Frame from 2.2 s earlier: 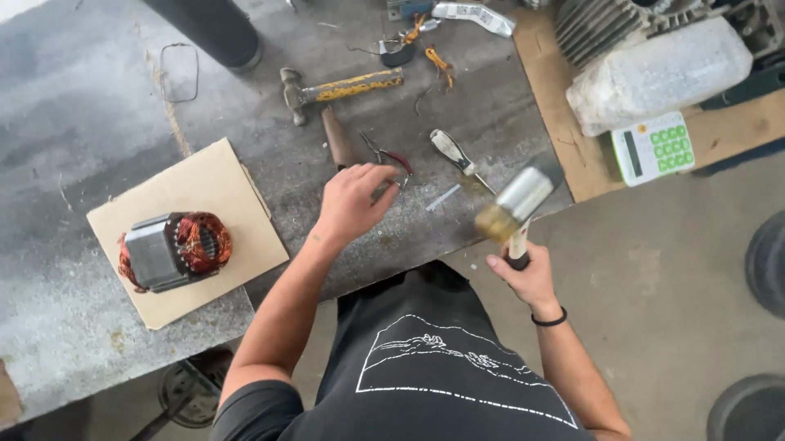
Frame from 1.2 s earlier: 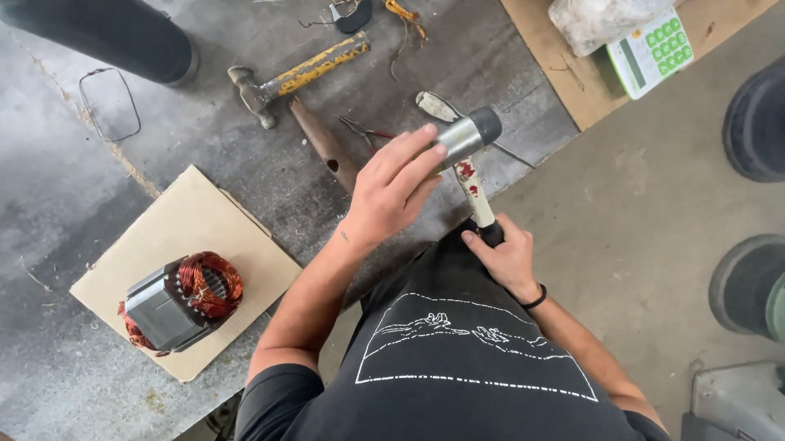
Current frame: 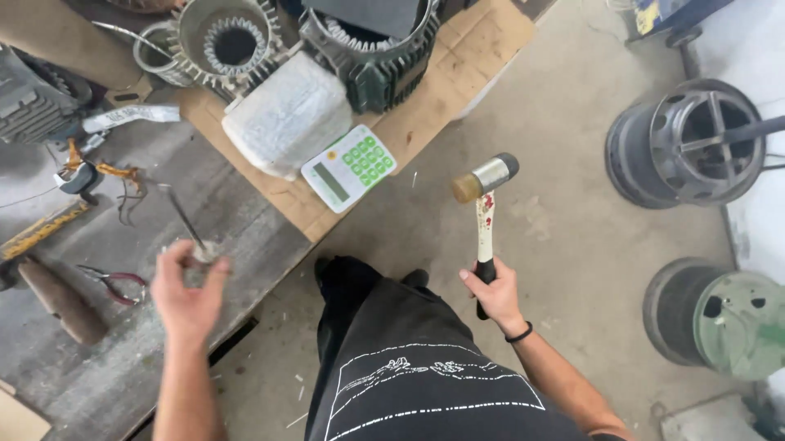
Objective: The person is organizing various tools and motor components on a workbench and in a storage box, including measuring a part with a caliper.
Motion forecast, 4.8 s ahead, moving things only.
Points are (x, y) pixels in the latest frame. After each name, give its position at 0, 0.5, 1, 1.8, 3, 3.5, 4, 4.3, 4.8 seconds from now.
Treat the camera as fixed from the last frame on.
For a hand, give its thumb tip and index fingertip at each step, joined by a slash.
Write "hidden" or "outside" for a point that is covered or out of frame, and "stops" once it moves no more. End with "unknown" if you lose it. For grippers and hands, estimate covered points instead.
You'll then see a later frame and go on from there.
mallet with white and black handle: (486, 227) (514, 72) outside outside outside stops
white-handled screwdriver: (196, 239) (472, 145) outside outside hidden hidden hidden hidden hidden
red-handled pliers: (114, 282) (114, 282) (127, 279) hidden outside outside outside stops
left hand: (223, 264)/(192, 244) (440, 142)/(439, 126) (148, 275)/(114, 292) (438, 49)/(445, 40) outside unknown
right hand: (461, 271)/(472, 275) (474, 143)/(477, 128) (500, 19)/(488, 17) outside outside outside outside outside outside

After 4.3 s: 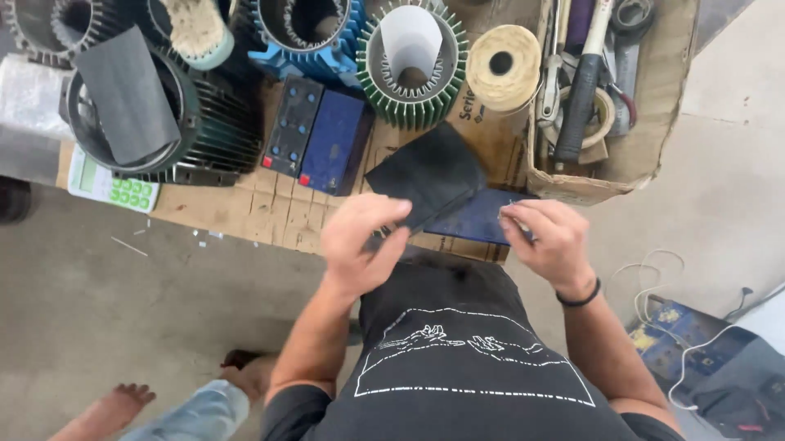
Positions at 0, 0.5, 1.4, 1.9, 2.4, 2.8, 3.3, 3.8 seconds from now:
black sandpaper sheet: (427, 175) (419, 165) (318, 148) (355, 240) (360, 221) (379, 193) (442, 181) (416, 203)
flat blue case with worn sticker: (478, 217) (450, 211) (456, 199) (457, 192) (446, 181) (443, 152) (442, 163) (442, 163)
left hand: (392, 235)/(398, 230) (364, 190)/(382, 176) (261, 203)/(248, 183) (289, 235)/(296, 229) (288, 225)/(296, 216) (310, 212)/(313, 201) (397, 197)/(396, 167) (399, 208)/(399, 184)
right hand: (508, 210)/(509, 202) (446, 239)/(465, 175) (450, 229)/(459, 172) (452, 223)/(459, 165) (440, 210)/(447, 154) (434, 201)/(433, 140) (467, 212)/(491, 164) (425, 219)/(433, 167)

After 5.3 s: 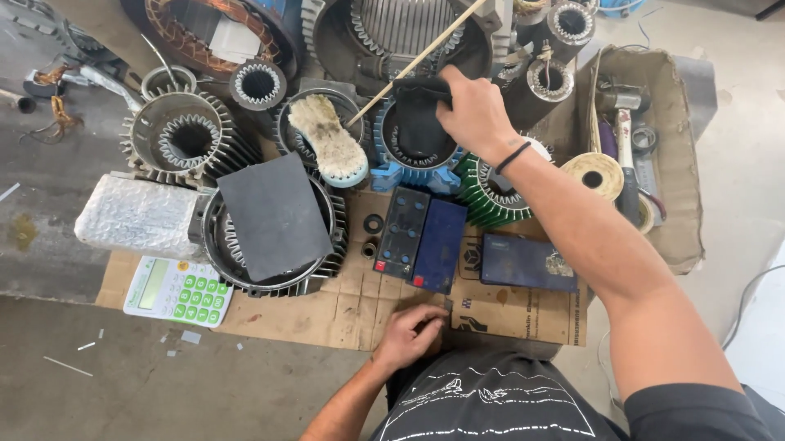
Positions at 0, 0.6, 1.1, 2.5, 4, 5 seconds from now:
black sandpaper sheet: (420, 116) (422, 100) (418, 95) (446, 132) stops
spool of cream thread: (591, 180) (591, 180) (591, 180) (648, 71) (728, 228) (692, 158)
left hand: (440, 322)/(447, 314) (455, 148)/(417, 160) (425, 149)/(410, 156) (630, 284)/(615, 263) outside (735, 133)/(742, 127)
right hand: (444, 104)/(443, 84) (443, 107)/(450, 92) (442, 126)/(437, 96) (650, 81)/(670, 51) outside/(730, 186) (703, 178)/(697, 117)

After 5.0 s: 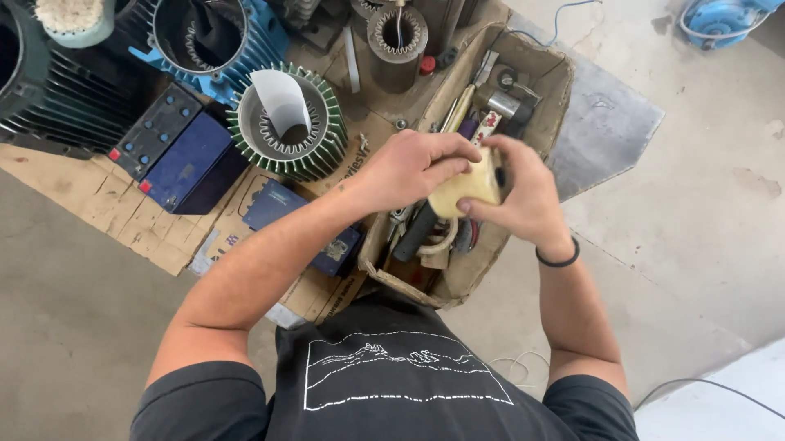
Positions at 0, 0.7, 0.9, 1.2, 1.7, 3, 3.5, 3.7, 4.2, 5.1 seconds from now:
flat blue case with worn sticker: (298, 227) (298, 227) (298, 227) (306, 230) (314, 232) (267, 259) (309, 295) (325, 280) (295, 215) (220, 190)
spool of cream thread: (466, 186) (463, 231) (458, 234) (466, 236) stops
thin copper wire strand: hidden hidden hidden hidden hidden hidden (245, 235) (253, 245) (205, 275) hidden
left hand: (462, 162)/(478, 161) (404, 220)/(412, 195) (354, 228)/(360, 204) (296, 272)/(309, 218) (299, 271)/(321, 217) (243, 288)/(260, 240) (212, 249)/(227, 218) (234, 265)/(241, 239) (205, 299)/(211, 294) (121, 323)/(123, 323)
right hand: (456, 211)/(486, 139) (446, 251)/(471, 194) (434, 242)/(480, 191) (484, 259)/(512, 204) (400, 282)/(430, 268) (266, 290)/(273, 230) (296, 333)/(321, 277) (302, 323)/(343, 278) (278, 261)/(303, 215) (174, 264)/(186, 186)

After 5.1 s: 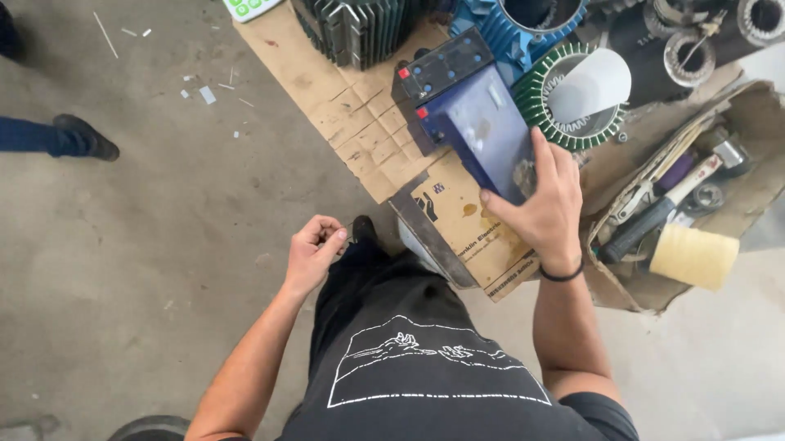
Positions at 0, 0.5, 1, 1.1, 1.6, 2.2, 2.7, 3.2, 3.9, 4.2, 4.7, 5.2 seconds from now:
flat blue case with worn sticker: (493, 137) (454, 79) hidden hidden hidden (444, 80) (444, 80) (444, 80) hidden hidden hidden hidden
white and green calculator: (251, 6) (251, 6) (251, 6) (251, 6) (251, 6) (251, 6) outside outside outside outside stops
left hand: (341, 230)/(341, 230) (242, 205)/(241, 207) (162, 149)/(166, 148) (151, 139)/(155, 139) (155, 148)/(166, 148) (119, 58)/(132, 55) outside outside outside outside outside outside
right hand: (480, 192)/(536, 124) (396, 119)/(445, 63) (170, 134)/(169, 98) (164, 134)/(166, 105) (314, 143)/(319, 143) (206, 91)/(212, 80) outside outside outside outside outside outside

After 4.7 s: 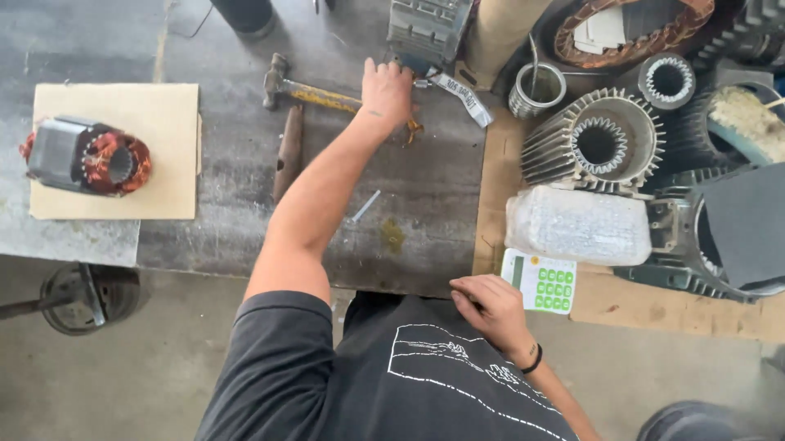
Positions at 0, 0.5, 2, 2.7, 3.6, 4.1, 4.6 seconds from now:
bundle of copper wire scraps: (411, 123) (304, 150) (312, 161) (311, 259) (338, 236) stops
thin copper wire strand: hidden hidden (398, 213) (388, 252) (373, 287) (369, 287) (372, 273)
left hand: (419, 109)/(403, 86) (316, 122)/(321, 118) (313, 211)/(321, 222) (350, 261)/(359, 259) (354, 281)/(354, 283) (347, 289)/(351, 292) (348, 283)/(356, 282)
right hand: (454, 293)/(453, 288) (406, 277)/(405, 273) (446, 249)/(457, 231) (386, 256)/(389, 251) (371, 280)/(375, 280) (374, 293)/(373, 275) (423, 256)/(419, 249)

